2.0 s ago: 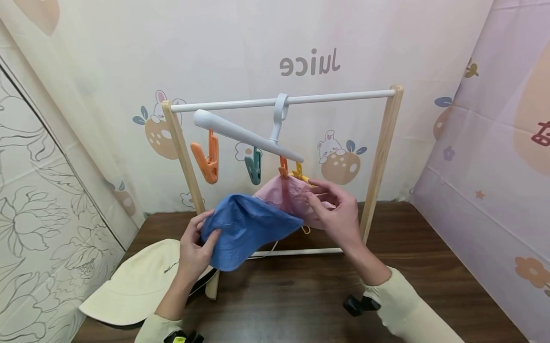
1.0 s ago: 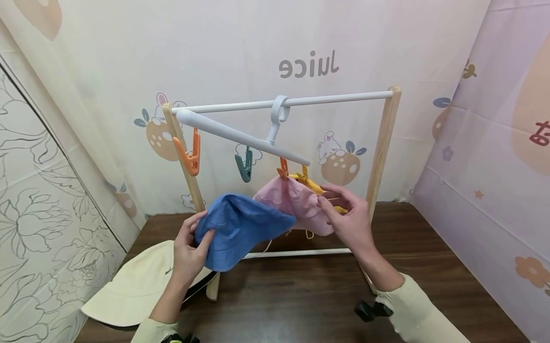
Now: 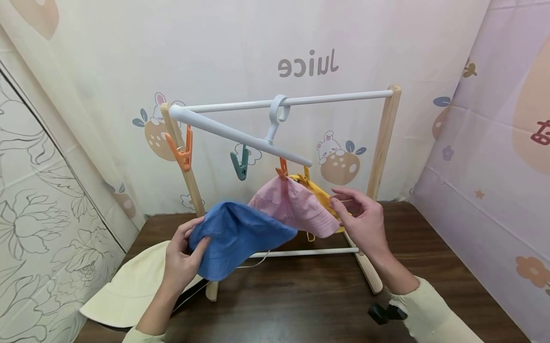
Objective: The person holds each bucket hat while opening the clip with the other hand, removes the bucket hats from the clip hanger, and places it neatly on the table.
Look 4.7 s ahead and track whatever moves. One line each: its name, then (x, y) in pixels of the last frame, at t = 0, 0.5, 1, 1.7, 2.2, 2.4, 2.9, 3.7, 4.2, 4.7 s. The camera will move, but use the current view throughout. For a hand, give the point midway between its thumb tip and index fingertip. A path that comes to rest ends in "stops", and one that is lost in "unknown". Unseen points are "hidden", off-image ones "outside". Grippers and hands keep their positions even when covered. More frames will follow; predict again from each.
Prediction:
blue bucket hat: (237, 237) (236, 242) (234, 249) (228, 257) (223, 262) (224, 264) (226, 274) (229, 279) stops
left hand: (212, 230) (213, 233) (212, 240) (204, 245) (200, 248) (202, 250) (206, 258) (211, 262) stops
right hand: (341, 196) (345, 198) (347, 200) (351, 204) (355, 204) (355, 204) (353, 205) (350, 205) stops

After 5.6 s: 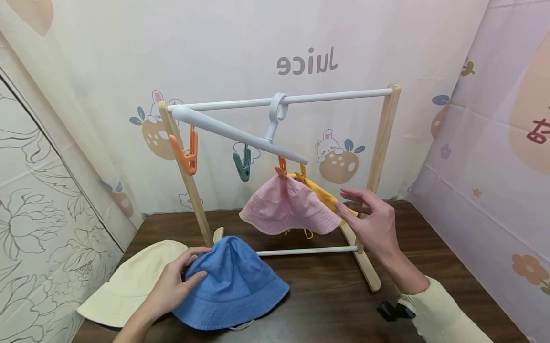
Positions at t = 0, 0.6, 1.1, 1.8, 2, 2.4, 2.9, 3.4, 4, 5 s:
blue bucket hat: (231, 283) (231, 292) (231, 293) (227, 296) stops
left hand: (217, 262) (219, 266) (218, 267) (216, 269) (214, 269) (211, 269) (208, 267) (207, 256) (212, 254) (220, 249)
right hand: (349, 199) (346, 198) (343, 200) (339, 200) (338, 200) (334, 200) (336, 198) (334, 197) (334, 193) (329, 194)

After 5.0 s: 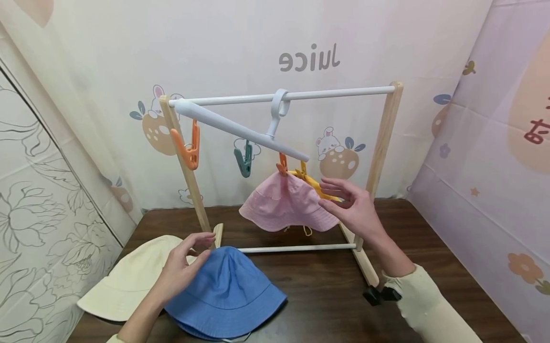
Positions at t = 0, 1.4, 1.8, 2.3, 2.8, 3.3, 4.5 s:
left hand: (220, 244) (227, 235) (230, 231) (231, 228) (233, 225) (239, 222) (245, 214)
right hand: (329, 191) (324, 193) (322, 194) (320, 195) (317, 195) (316, 195) (307, 197)

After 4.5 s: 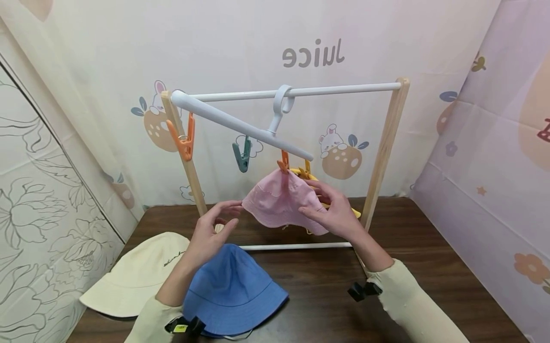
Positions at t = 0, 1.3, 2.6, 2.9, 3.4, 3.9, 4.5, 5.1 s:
left hand: (247, 212) (253, 207) (256, 205) (255, 201) (256, 196) (259, 193) (263, 188) (267, 181)

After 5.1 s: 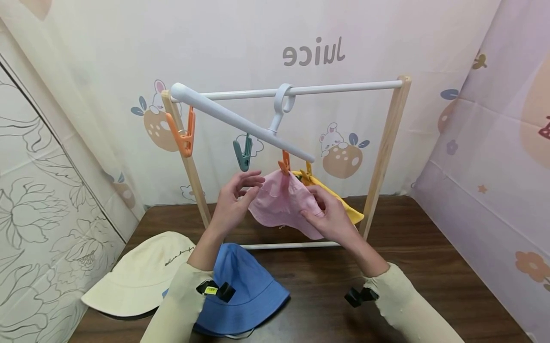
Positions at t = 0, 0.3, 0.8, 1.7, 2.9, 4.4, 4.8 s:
left hand: (268, 180) (269, 178) (271, 173) (275, 163) (284, 162) (289, 157) (290, 158)

